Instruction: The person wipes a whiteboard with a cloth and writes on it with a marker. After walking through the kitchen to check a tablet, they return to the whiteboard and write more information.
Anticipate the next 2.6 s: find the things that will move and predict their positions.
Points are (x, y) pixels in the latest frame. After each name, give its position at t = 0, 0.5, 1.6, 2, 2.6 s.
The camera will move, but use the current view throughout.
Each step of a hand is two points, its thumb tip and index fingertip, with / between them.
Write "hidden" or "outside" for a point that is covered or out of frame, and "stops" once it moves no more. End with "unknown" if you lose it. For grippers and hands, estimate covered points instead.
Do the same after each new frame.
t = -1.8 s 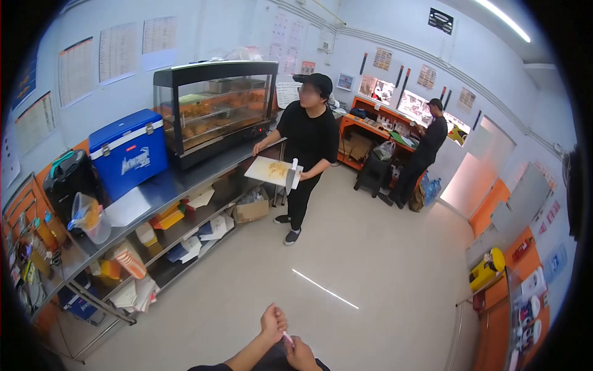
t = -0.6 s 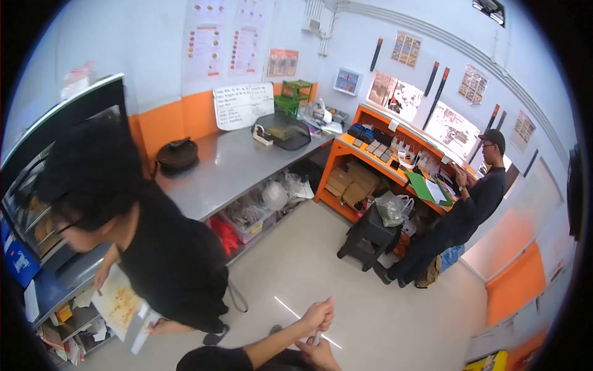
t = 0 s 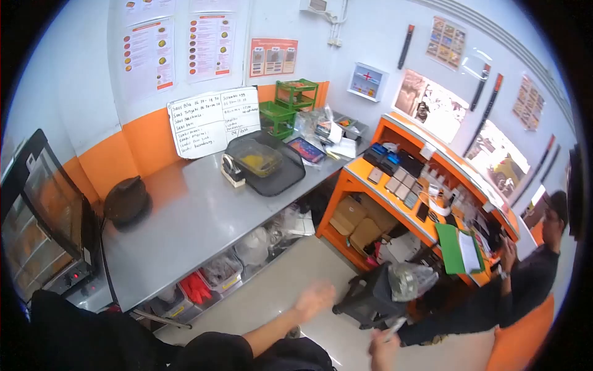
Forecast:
white marker pen: (395, 328) (310, 210) hidden hidden hidden
left hand: (313, 281)/(328, 281) (283, 190)/(290, 191) (327, 239)/(327, 248) (324, 250)/(325, 254) (298, 257)/(302, 261)
right hand: (374, 330)/(378, 338) (315, 214)/(318, 214) (270, 125)/(269, 125) (275, 129)/(271, 127) (297, 138)/(293, 135)

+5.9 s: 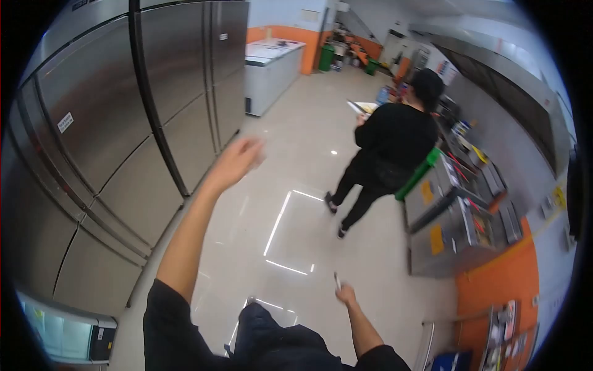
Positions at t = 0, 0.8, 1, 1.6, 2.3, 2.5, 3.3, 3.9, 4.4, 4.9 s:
white marker pen: (337, 281) hidden hidden (303, 70) (284, 52) (278, 54) (268, 57) stops
black marker cap: hidden hidden hidden hidden (275, 62) (261, 64) (253, 63) stops

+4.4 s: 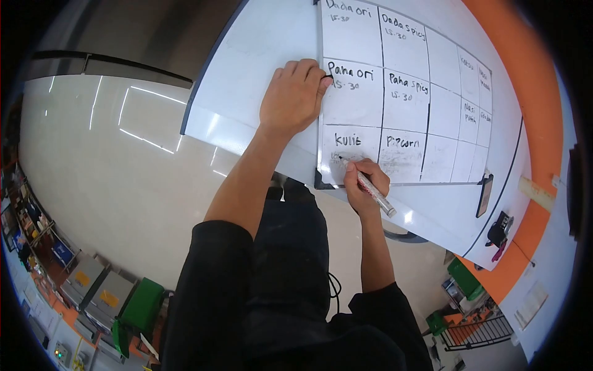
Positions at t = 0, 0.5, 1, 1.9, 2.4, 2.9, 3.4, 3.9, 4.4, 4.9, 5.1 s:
white marker pen: (371, 189) (368, 189) (375, 188) (409, 189) (414, 189) (417, 189) (420, 187) (437, 299) (505, 245) (487, 83) (478, 66)
black marker cap: (329, 77) (324, 77) (325, 76) (325, 78) (325, 78) (325, 77) (325, 78) (300, 82) (393, 186) (272, 39) (268, 35)
left hand: (324, 80)/(319, 74) (322, 80)/(316, 74) (321, 80)/(317, 73) (322, 80)/(317, 74) (324, 80)/(317, 74) (321, 80)/(316, 74) (322, 80)/(316, 74) (300, 91)/(298, 80) (390, 189)/(388, 181) (271, 44)/(259, 44) (270, 34)/(257, 36)
right hand: (345, 161)/(351, 165) (346, 162)/(349, 164) (353, 160)/(355, 162) (389, 161)/(392, 161) (395, 160)/(397, 162) (399, 161)/(401, 162) (405, 157)/(406, 161) (437, 259)/(443, 251) (504, 235)/(506, 229) (478, 71)/(477, 66) (461, 54)/(461, 54)

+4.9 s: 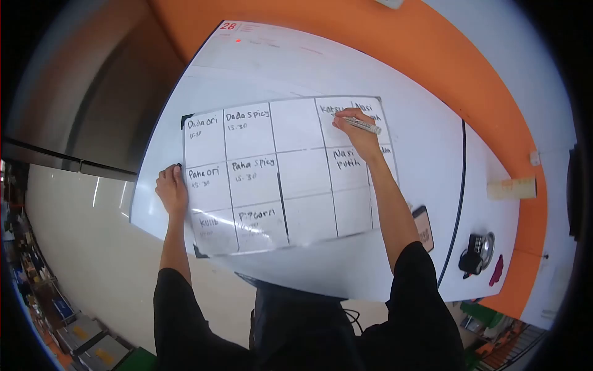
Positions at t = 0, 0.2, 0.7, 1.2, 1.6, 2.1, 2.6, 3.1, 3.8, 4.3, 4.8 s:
white marker pen: (359, 124) (354, 112) (356, 119) (356, 119) (379, 126) (378, 237) (372, 236) (366, 123) (364, 128) (364, 127) (372, 127)
right hand: (343, 120)/(343, 115) (332, 111)/(335, 111) (333, 113)/(338, 116) (334, 113)/(339, 116) (353, 113)/(354, 115) (371, 220)/(380, 214) (369, 222)/(379, 214) (345, 121)/(347, 119) (343, 120)/(346, 121) (345, 119)/(347, 120) (352, 115)/(354, 119)

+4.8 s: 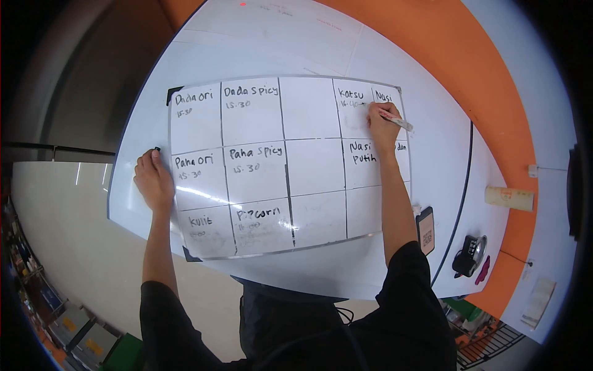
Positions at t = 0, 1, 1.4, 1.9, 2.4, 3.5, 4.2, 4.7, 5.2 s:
white marker pen: (394, 119) (288, 253) (289, 264) (225, 262) (229, 215) (296, 186) (286, 109) (225, 101) (229, 103)
right hand: (373, 102)/(375, 107) (267, 228)/(272, 231) (266, 236)/(270, 237) (207, 237)/(211, 239) (205, 196)/(212, 198) (273, 163)/(277, 172) (262, 98)/(269, 107) (199, 98)/(207, 104) (199, 99)/(205, 106)

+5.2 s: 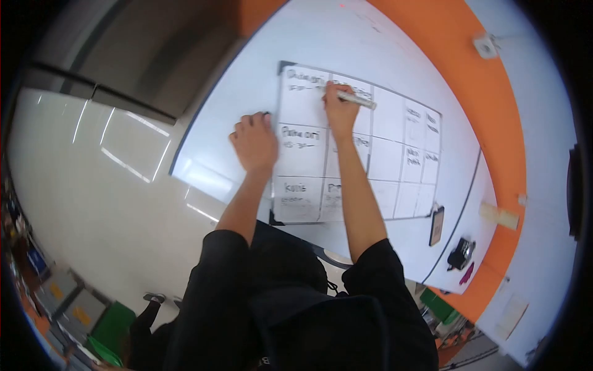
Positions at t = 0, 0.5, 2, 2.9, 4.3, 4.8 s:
white marker pen: (354, 98) (364, 250) (450, 311) (492, 363) (439, 307) (463, 307)
black marker cap: (267, 114) (323, 230) hidden hidden hidden hidden
left hand: (267, 117)/(261, 115) (318, 225)/(318, 219) (435, 290)/(451, 282) (424, 279)/(433, 275) (417, 282)/(431, 269) (414, 288)/(431, 274)
right hand: (327, 84)/(328, 91) (355, 238)/(351, 238) (456, 310)/(455, 301) (490, 342)/(491, 334) (457, 311)/(456, 310) (455, 307)/(453, 302)

